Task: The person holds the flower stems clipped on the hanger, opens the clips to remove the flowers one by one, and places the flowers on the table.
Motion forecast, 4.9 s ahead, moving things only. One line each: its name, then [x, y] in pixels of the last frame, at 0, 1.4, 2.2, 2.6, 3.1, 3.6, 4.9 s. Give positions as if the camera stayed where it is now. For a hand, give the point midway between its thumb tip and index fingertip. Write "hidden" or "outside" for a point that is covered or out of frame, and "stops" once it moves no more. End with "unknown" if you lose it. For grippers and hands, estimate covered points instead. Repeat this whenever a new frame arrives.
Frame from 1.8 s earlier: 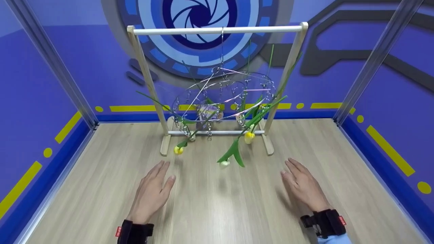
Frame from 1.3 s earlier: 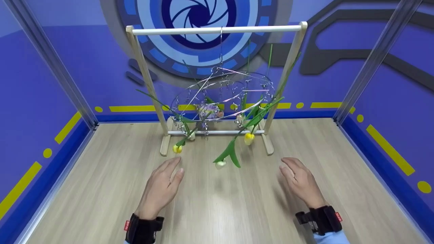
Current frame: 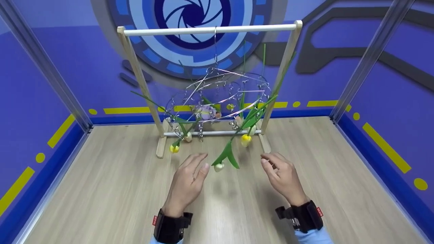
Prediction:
white tulip: [229, 144] [230, 144] [235, 151] [238, 153] [240, 154] [238, 156] [233, 161]
left hand: [211, 161] [228, 156] [235, 162] [240, 168] [242, 171] [237, 159] [230, 139]
right hand: [264, 161] [255, 154] [246, 152] [242, 155] [242, 156] [240, 159] [235, 165]

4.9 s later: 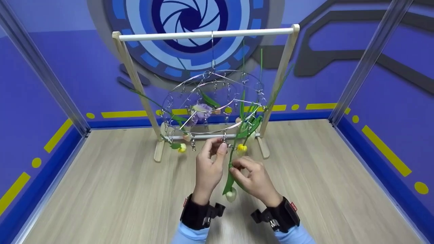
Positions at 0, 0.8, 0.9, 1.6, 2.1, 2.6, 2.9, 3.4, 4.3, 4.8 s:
left hand: [228, 144] [226, 148] [227, 148] [226, 149] [224, 150] [224, 150] [224, 150] [223, 149] [221, 149] [220, 149]

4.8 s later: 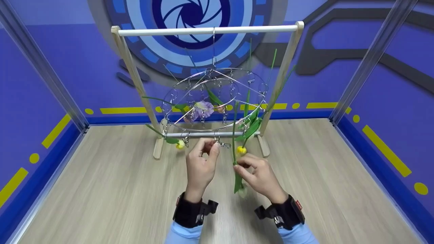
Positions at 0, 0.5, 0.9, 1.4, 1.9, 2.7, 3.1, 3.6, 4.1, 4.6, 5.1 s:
white tulip: [235, 163] [235, 163] [235, 163] [236, 163] [236, 163] [246, 164] [258, 164] [271, 163] [275, 162] [281, 161] [287, 162]
left hand: [220, 147] [218, 145] [214, 142] [211, 141] [212, 142] [210, 149] [211, 151] [218, 154] [224, 157] [229, 159] [238, 164]
right hand: [237, 168] [237, 168] [238, 168] [238, 169] [238, 169] [248, 170] [259, 170] [272, 170] [276, 167] [283, 166] [288, 167]

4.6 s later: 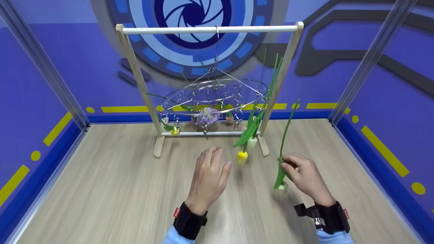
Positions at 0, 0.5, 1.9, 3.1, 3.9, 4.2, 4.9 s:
white tulip: [281, 160] [286, 161] [295, 168] [296, 176] [297, 180] stops
left hand: [229, 157] [238, 162] [263, 183] [264, 191] [265, 191] [265, 191] [264, 187]
right hand: [282, 165] [288, 165] [297, 169] [298, 177] [300, 182] [300, 182] [297, 179]

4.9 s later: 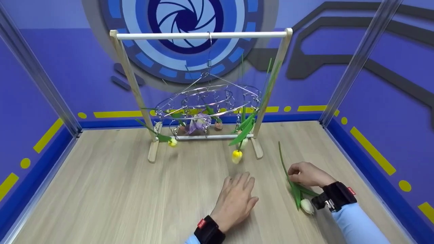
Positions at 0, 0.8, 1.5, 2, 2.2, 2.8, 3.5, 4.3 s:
left hand: [258, 189] [253, 181] [239, 167] [221, 157] [207, 152] [177, 146] [165, 139] [175, 141]
right hand: [290, 180] [272, 170] [261, 163] [257, 162] [255, 162] [253, 163] [252, 165] [243, 156]

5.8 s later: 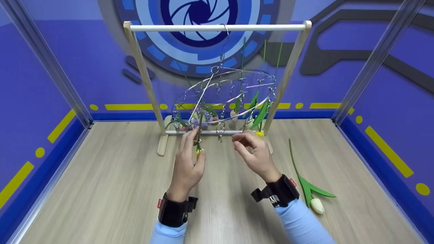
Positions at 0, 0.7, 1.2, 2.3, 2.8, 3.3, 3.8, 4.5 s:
yellow tulip: [199, 138] [214, 146] [221, 149] [230, 147] stops
left hand: [203, 142] [214, 147] [218, 149] [220, 144] [222, 143] [224, 145] [224, 147] [223, 149]
right hand: [236, 143] [224, 153] [222, 158] [226, 158] [225, 157] [227, 161] [230, 160] [232, 159]

